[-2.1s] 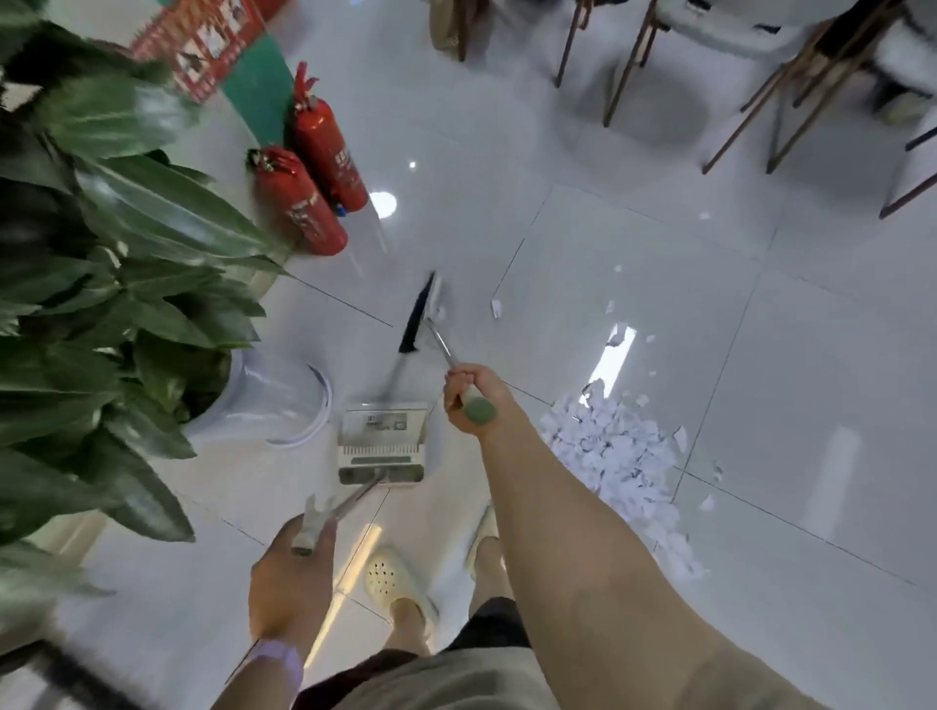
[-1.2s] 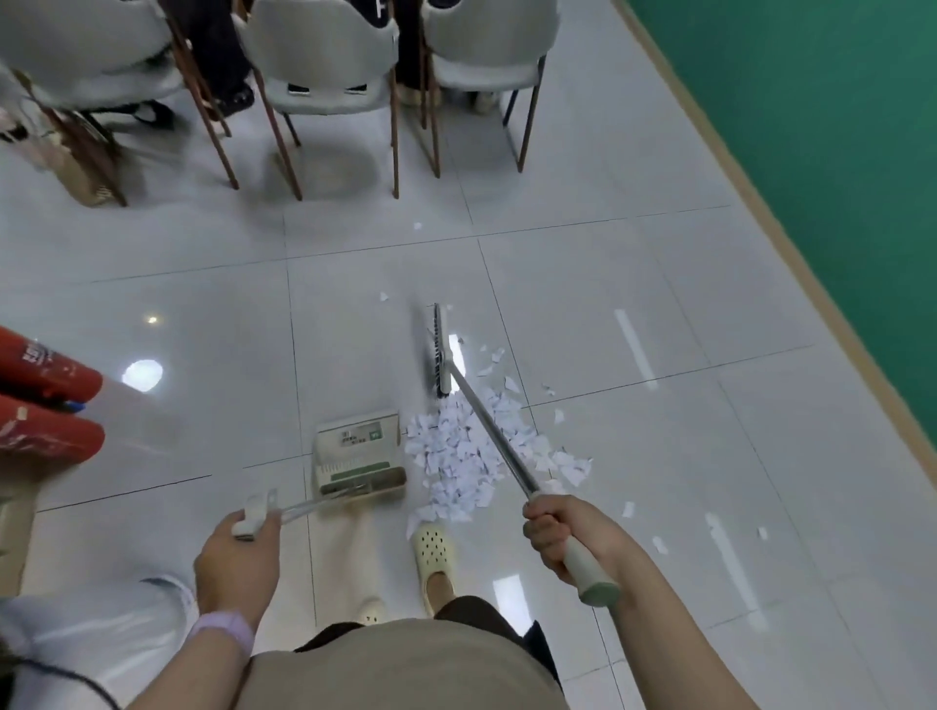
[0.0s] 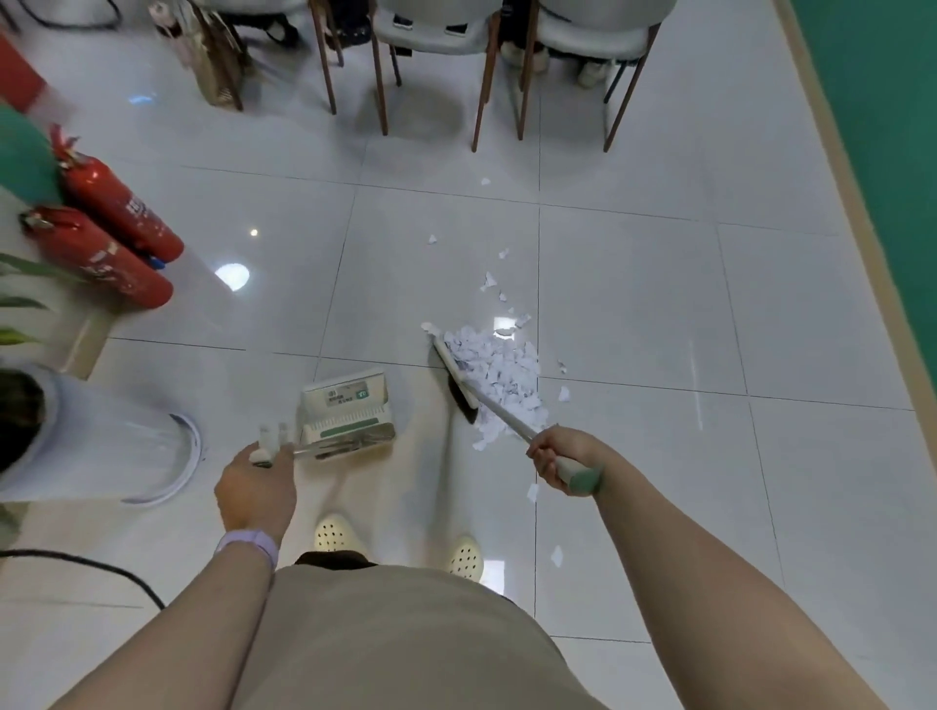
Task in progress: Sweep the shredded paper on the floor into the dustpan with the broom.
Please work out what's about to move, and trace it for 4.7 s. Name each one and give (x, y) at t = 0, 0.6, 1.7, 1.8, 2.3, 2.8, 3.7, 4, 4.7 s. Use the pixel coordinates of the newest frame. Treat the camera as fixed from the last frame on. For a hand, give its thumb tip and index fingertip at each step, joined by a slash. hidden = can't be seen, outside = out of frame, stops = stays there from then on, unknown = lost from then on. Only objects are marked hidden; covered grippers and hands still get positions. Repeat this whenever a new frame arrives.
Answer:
white and green long-handled broom: (490, 404) (552, 444) (721, 547) (756, 597) (650, 675) (538, 464) outside outside (785, 624)
white long-handled dustpan: (347, 416) (396, 432) (510, 502) (530, 514) (509, 481) (440, 388) (645, 579) (655, 591) (601, 502)
pile of shredded white paper: (496, 375) (527, 359) (527, 359) (527, 359) (527, 359) (515, 348) (547, 372) stops
left hand: (286, 443)/(285, 466) (336, 442)/(335, 461) (483, 464)/(467, 480) (501, 470)/(484, 482) (467, 435)/(455, 441) (420, 377)/(408, 389) (604, 538)/(591, 542) (604, 550)/(584, 558) (563, 478)/(550, 487)
right hand: (532, 460)/(540, 453) (626, 495)/(639, 484) (718, 656)/(740, 660) (731, 701)/(755, 707) (580, 699)/(585, 691) (500, 520)/(522, 538) outside outside (736, 664)/(738, 662)

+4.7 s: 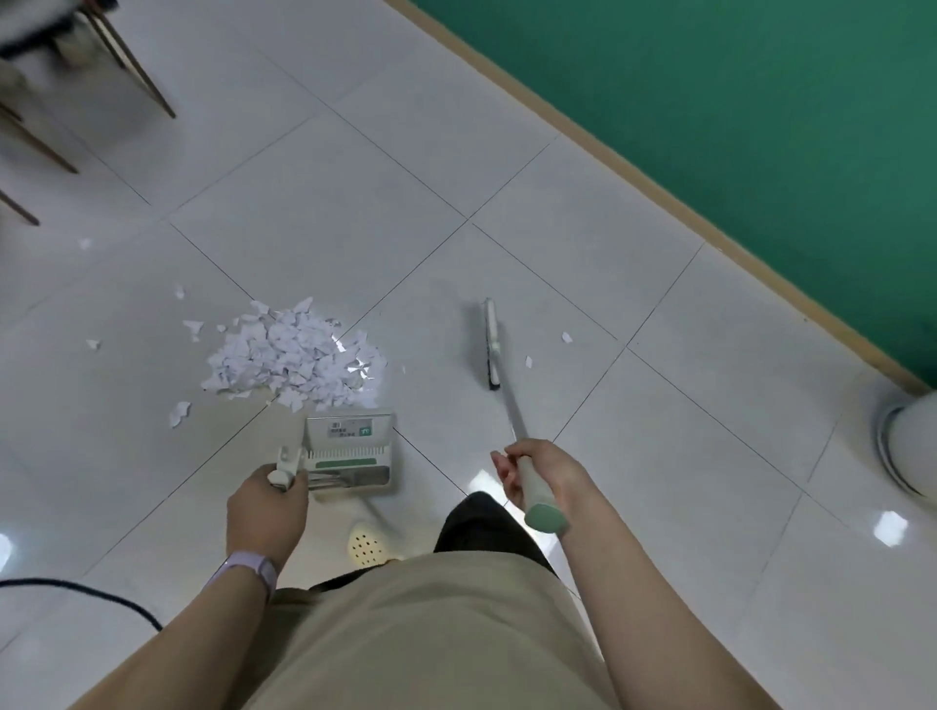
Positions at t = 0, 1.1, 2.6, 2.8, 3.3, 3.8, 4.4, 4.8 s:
white and green long-handled broom: (509, 400) (440, 324) (274, 221) (289, 260) (358, 295) (411, 323) (416, 261) (440, 279)
white long-handled dustpan: (350, 451) (393, 408) (332, 348) (331, 354) (348, 371) (374, 376) (382, 377) (399, 357)
pile of shredded white paper: (293, 357) (310, 345) (283, 349) (297, 359) (321, 375) (370, 378) (368, 386) (382, 364)
left hand: (300, 471)/(297, 489) (390, 478)/(389, 482) (319, 376)/(333, 395) (323, 378)/(332, 396) (349, 387)/(348, 407) (334, 385)/(330, 402) (349, 387)/(335, 403) (376, 356)/(357, 366)
right hand: (506, 459)/(506, 455) (465, 382)/(484, 360) (335, 217)/(343, 216) (322, 248)/(334, 245) (429, 272)/(436, 270) (474, 286)/(474, 284) (493, 239)/(507, 231) (496, 278)/(499, 280)

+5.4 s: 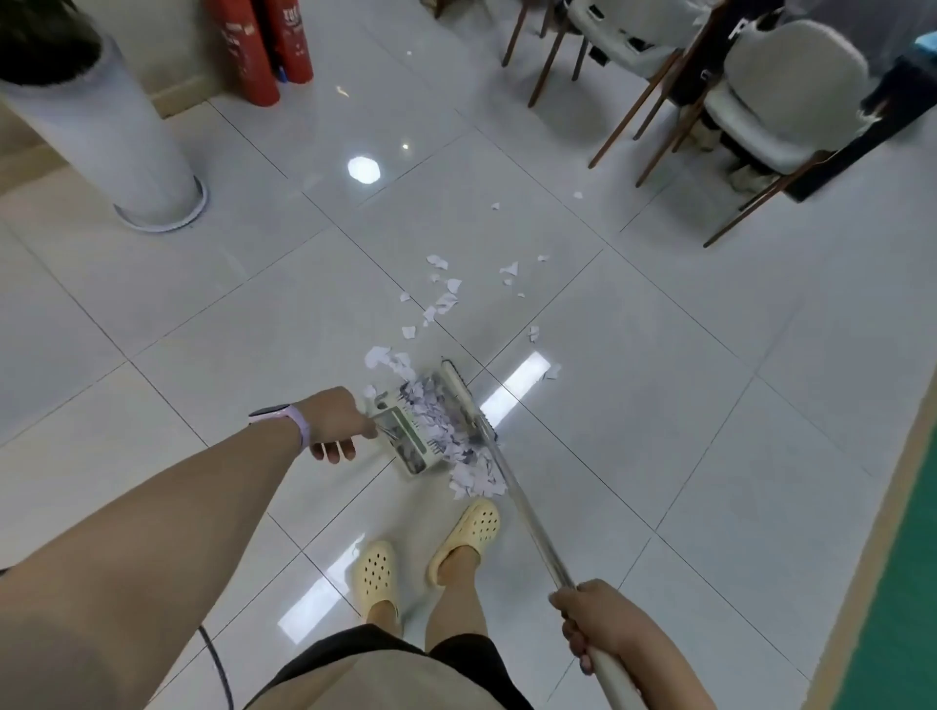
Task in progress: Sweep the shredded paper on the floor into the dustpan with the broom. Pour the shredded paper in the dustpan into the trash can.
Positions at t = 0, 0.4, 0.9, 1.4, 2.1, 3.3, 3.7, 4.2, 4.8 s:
white and green long-handled broom: (515, 490) (510, 479) (516, 480) (547, 472) (665, 552) (579, 648) outside hidden hidden
white long-handled dustpan: (417, 427) (372, 445) (388, 423) (391, 394) (531, 444) (514, 574) outside hidden hidden
pile of shredded white paper: (438, 416) (389, 415) (400, 398) (403, 362) (527, 424) (513, 555) outside hidden hidden
left hand: (376, 432)/(356, 439) (364, 501)/(341, 523) (364, 494)/(339, 521) (369, 503)/(350, 530) (490, 568)/(476, 603) (484, 658)/(492, 688) outside unknown
right hand: (558, 606)/(567, 620) (541, 599)/(550, 618) (525, 602)/(532, 610) (556, 588)/(568, 624) (733, 666)/outside outside outside unknown

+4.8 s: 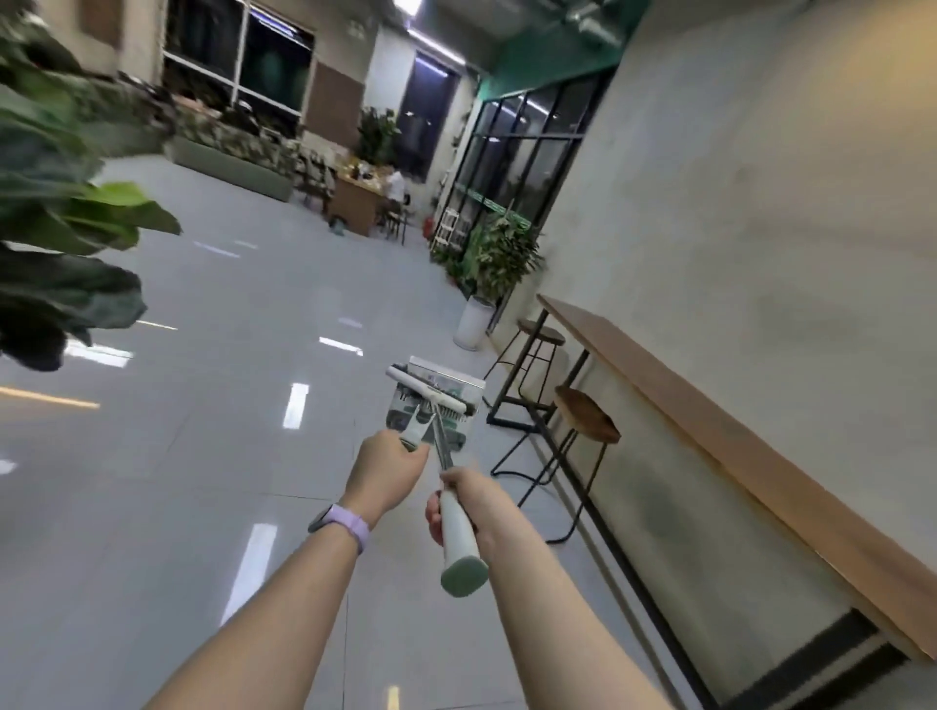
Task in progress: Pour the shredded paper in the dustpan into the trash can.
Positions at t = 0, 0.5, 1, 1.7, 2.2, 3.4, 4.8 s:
white and green long-handled broom: (444, 447) (444, 325) (387, 235) (385, 230) (358, 210) (341, 183) (368, 184)
white long-handled dustpan: (433, 407) (412, 331) (370, 241) (380, 223) (355, 205) (341, 180) (366, 182)
left hand: (423, 442)/(413, 468) (402, 326)/(404, 337) (362, 248)/(361, 253) (375, 228)/(378, 234) (351, 207)/(352, 213) (336, 185)/(337, 185) (364, 182)/(363, 185)
right hand: (434, 482)/(432, 490) (448, 324)/(443, 329) (393, 237)/(396, 233) (387, 227)/(380, 227) (355, 208)/(356, 206) (338, 183)/(340, 181) (368, 186)/(367, 185)

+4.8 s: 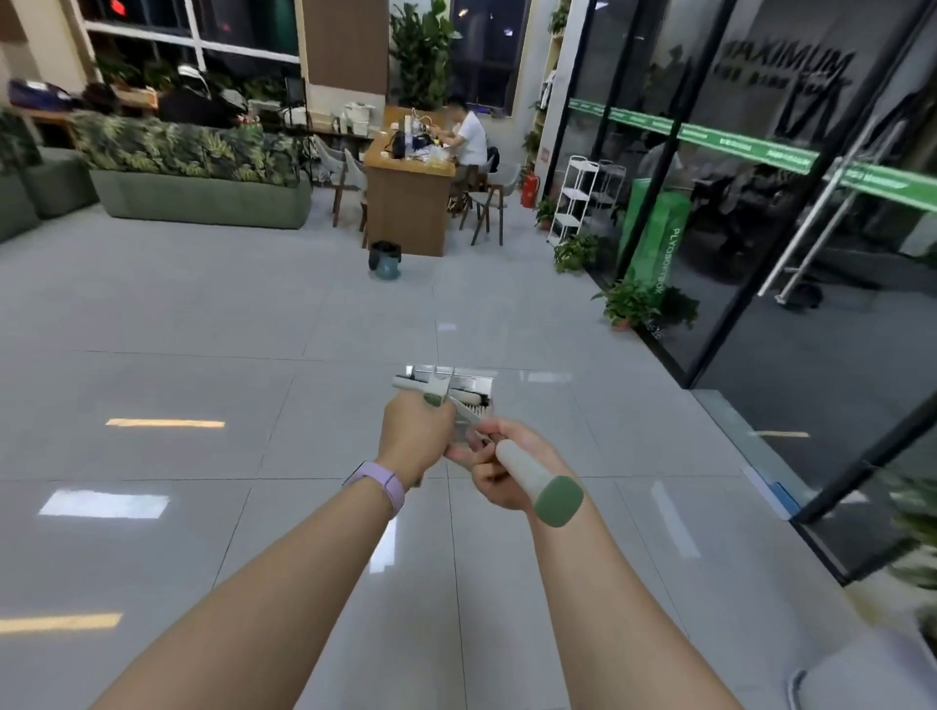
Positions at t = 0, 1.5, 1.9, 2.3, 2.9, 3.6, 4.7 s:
white and green long-handled broom: (476, 423) (425, 202) (434, 194) (429, 186) (405, 182) (403, 194) (408, 159)
white long-handled dustpan: (457, 398) (409, 196) (425, 200) (419, 187) (395, 183) (395, 198) (390, 162)
pile of shredded white paper: hidden hidden hidden hidden hidden (394, 197) (388, 160)
left hand: (442, 405)/(442, 429) (409, 206)/(406, 208) (417, 204)/(415, 205) (419, 188)/(416, 193) (394, 181)/(399, 189) (403, 199)/(405, 204) (404, 175)/(401, 172)
right hand: (474, 434)/(469, 435) (429, 203)/(422, 213) (437, 199)/(438, 196) (434, 186)/(434, 187) (409, 185)/(410, 183) (411, 197)/(412, 194) (418, 161)/(418, 165)

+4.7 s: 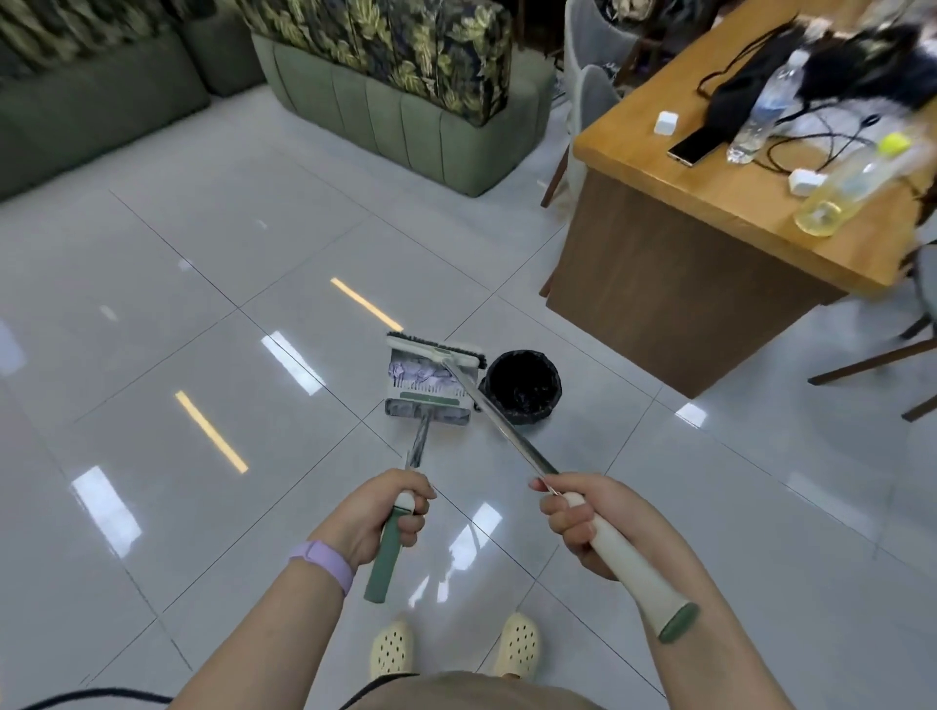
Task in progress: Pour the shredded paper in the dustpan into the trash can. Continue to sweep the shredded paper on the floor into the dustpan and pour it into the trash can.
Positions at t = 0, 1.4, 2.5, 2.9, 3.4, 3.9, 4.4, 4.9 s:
white and green long-handled broom: (505, 427) (691, 454) (701, 468) (696, 479) (700, 495) (712, 508) (714, 520) (696, 535)
white long-handled dustpan: (432, 384) (585, 351) (589, 342) (590, 348) (585, 346) (590, 333) (630, 345) (583, 349)
pile of shredded white paper: (427, 372) (597, 348) (617, 362) (618, 370) (615, 391) (619, 412) (636, 413) (618, 438)
left hand: (433, 499)/(412, 493) (580, 494)/(593, 492) (559, 502)/(574, 506) (549, 512)/(563, 513) (535, 507)/(537, 512) (531, 501)/(515, 490) (519, 542)/(510, 507) (528, 543)/(511, 523)
right hand: (535, 485)/(536, 487) (691, 504)/(702, 508) (702, 525)/(708, 528) (691, 544)/(709, 553) (687, 557)/(714, 572) (694, 575)/(720, 584) (696, 584)/(721, 594) (690, 624)/(690, 618)

